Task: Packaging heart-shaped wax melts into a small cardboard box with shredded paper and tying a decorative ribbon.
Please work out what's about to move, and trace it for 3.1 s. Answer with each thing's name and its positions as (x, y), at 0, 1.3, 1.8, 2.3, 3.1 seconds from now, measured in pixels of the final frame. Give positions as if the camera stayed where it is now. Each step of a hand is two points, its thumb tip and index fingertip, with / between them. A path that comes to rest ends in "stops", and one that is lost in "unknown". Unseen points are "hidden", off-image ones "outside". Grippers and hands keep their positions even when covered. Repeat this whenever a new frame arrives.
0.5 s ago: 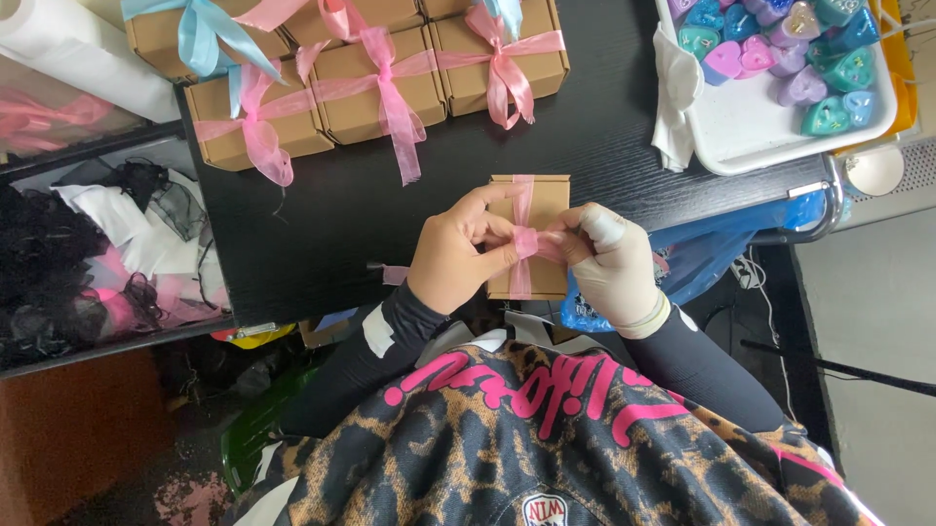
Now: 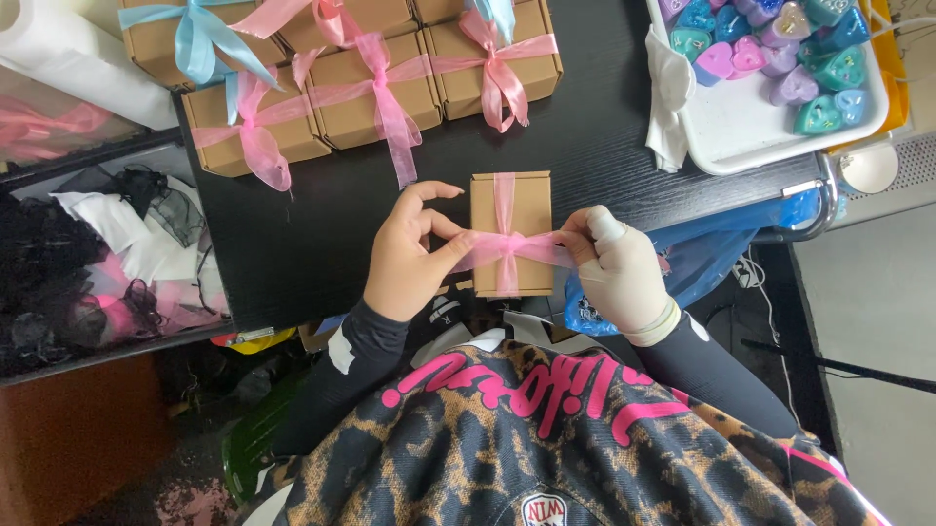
small cardboard box: (512, 234) (527, 226) (515, 225) (513, 223) (482, 244)
left hand: (476, 239)/(457, 196) (473, 253)/(447, 227) (475, 257)/(454, 228) (471, 258)/(451, 228) (483, 306)/(482, 281)
right hand: (563, 234)/(568, 230) (586, 216)/(579, 217) (555, 236)/(556, 217) (548, 230)/(556, 214) (494, 318)/(503, 186)

